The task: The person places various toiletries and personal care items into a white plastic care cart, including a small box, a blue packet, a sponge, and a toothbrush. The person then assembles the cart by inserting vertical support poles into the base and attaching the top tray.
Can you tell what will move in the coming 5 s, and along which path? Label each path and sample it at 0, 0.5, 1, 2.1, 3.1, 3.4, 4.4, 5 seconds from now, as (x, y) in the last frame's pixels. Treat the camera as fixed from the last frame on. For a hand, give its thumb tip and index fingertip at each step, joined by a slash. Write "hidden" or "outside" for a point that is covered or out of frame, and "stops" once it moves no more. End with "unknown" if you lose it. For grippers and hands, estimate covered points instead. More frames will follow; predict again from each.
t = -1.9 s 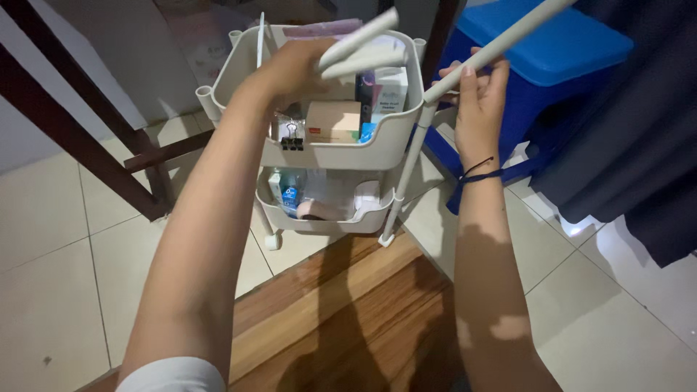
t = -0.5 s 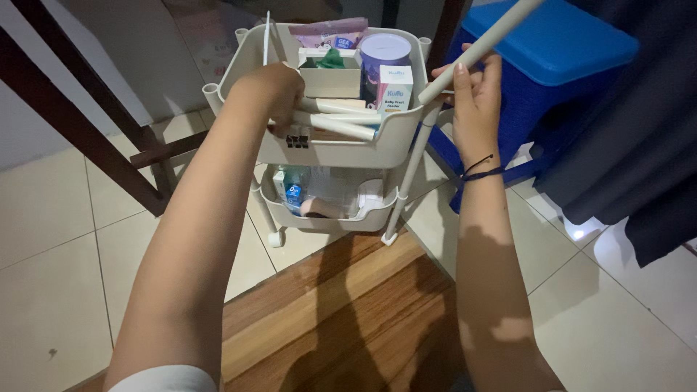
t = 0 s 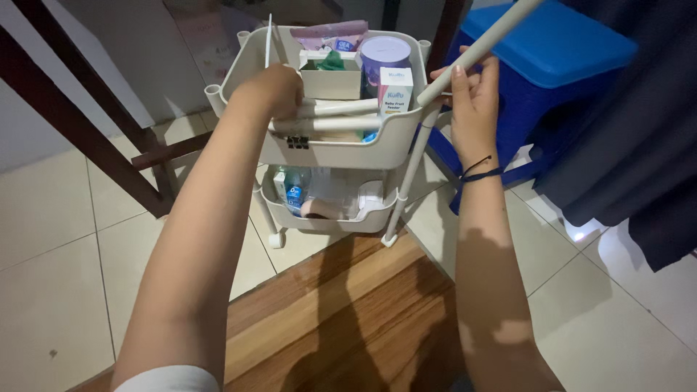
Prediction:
white plastic tiered cart: (325, 143) (325, 143) (322, 151) (309, 151) (303, 139) (302, 142) stops
white support pole: (482, 48) (467, 44) (434, 42) (385, 81) (372, 95) (374, 98) (386, 115) (386, 114)
white support pole: (330, 108) (326, 107) (298, 105) stops
white support pole: (325, 124) (326, 118) (273, 119) stops
left hand: (282, 111)/(297, 105) (293, 114)/(302, 113) (432, 43)/(425, 38) (368, 16)/(378, 31) (377, 29)/(374, 59) (382, 31)/(372, 58) (404, 38)/(380, 78) (393, 43)/(391, 73)
right hand: (460, 68)/(464, 48) (447, 67)/(454, 42) (422, 87)/(428, 56) (385, 141)/(397, 125) (352, 153)/(353, 161) (353, 162)/(350, 184) stops

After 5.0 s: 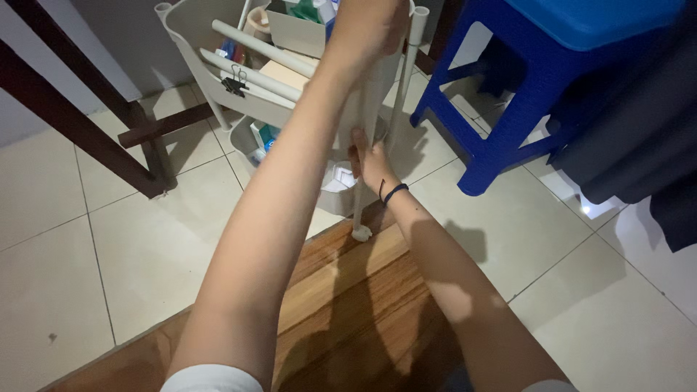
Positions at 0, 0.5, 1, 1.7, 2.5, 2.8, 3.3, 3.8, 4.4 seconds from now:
white plastic tiered cart: (298, 110) (299, 109) (302, 110) (302, 112) (324, 104) (322, 104) (309, 103) (316, 105) (315, 109)
white support pole: (378, 69) (378, 69) hidden hidden outside stops
white support pole: (271, 52) (271, 52) (271, 52) (271, 52) (271, 52) (271, 52) (271, 52) (271, 52) (307, 70)
left hand: outside/(394, 22) outside/(381, 22) outside/(415, 26) outside/(410, 21) (280, 22)/(272, 22) (197, 42)/(182, 23) (199, 53)/(200, 43) (219, 61)/(216, 58) (242, 72)/(232, 68)
right hand: (357, 130)/(353, 149) (362, 130)/(354, 140) (367, 125)/(362, 149) (367, 125)/(364, 141) (407, 113)/(391, 139) (419, 109)/(405, 133) (443, 96)/(450, 107) (391, 37)/(403, 38) (338, 85)/(341, 65)

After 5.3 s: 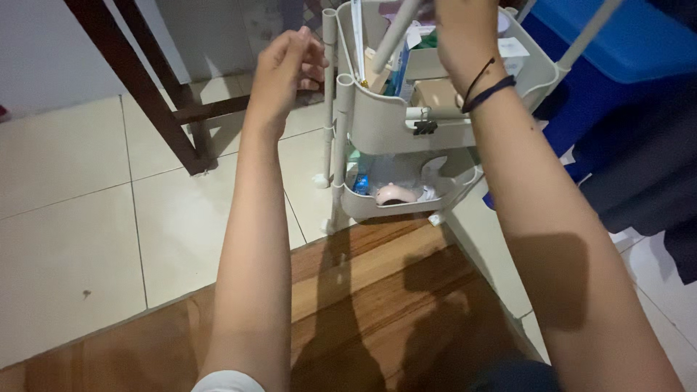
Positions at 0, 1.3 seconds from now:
white support pole: (401, 22) (357, 35)
left hand: (302, 31)/(316, 52) (300, 90)/(310, 86)
right hand: outside outside/(365, 13)

